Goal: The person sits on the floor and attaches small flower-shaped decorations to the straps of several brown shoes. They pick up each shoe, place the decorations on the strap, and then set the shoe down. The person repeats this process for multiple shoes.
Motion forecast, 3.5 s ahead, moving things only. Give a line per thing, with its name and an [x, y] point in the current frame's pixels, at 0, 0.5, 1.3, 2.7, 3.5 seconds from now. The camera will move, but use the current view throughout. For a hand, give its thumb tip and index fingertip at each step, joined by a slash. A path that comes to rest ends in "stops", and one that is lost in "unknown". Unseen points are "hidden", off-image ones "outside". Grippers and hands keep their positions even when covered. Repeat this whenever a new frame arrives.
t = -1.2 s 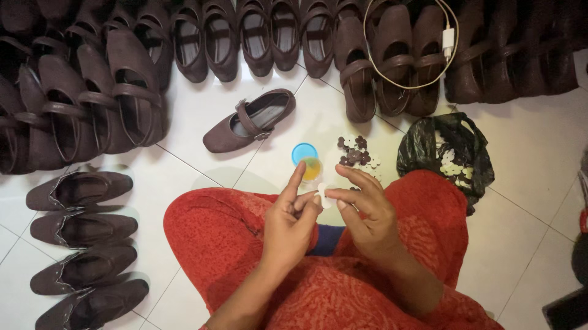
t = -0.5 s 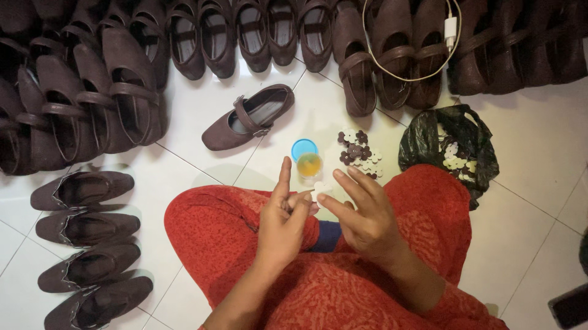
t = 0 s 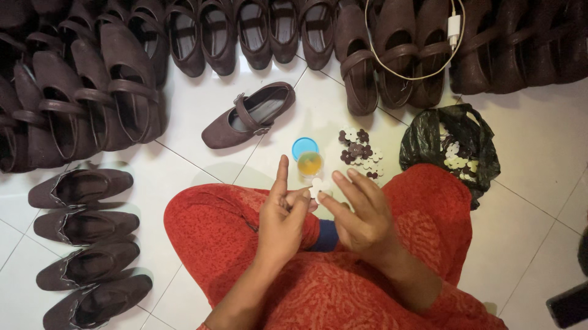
brown Mary Jane shoe with strap: [249, 116] [249, 116] [249, 116] [225, 221] [236, 197]
brown flower decoration with white back: [317, 191] [322, 195] [319, 170] [225, 222] [241, 195]
left hand: [306, 194]/[283, 160] [305, 196]/[293, 161] [240, 115]/[238, 109] [196, 211]/[222, 225] [212, 186]/[236, 196]
right hand: [342, 202]/[323, 192] [349, 193]/[350, 173] [332, 174]/[343, 138] [237, 210]/[223, 175] [253, 189]/[249, 160]

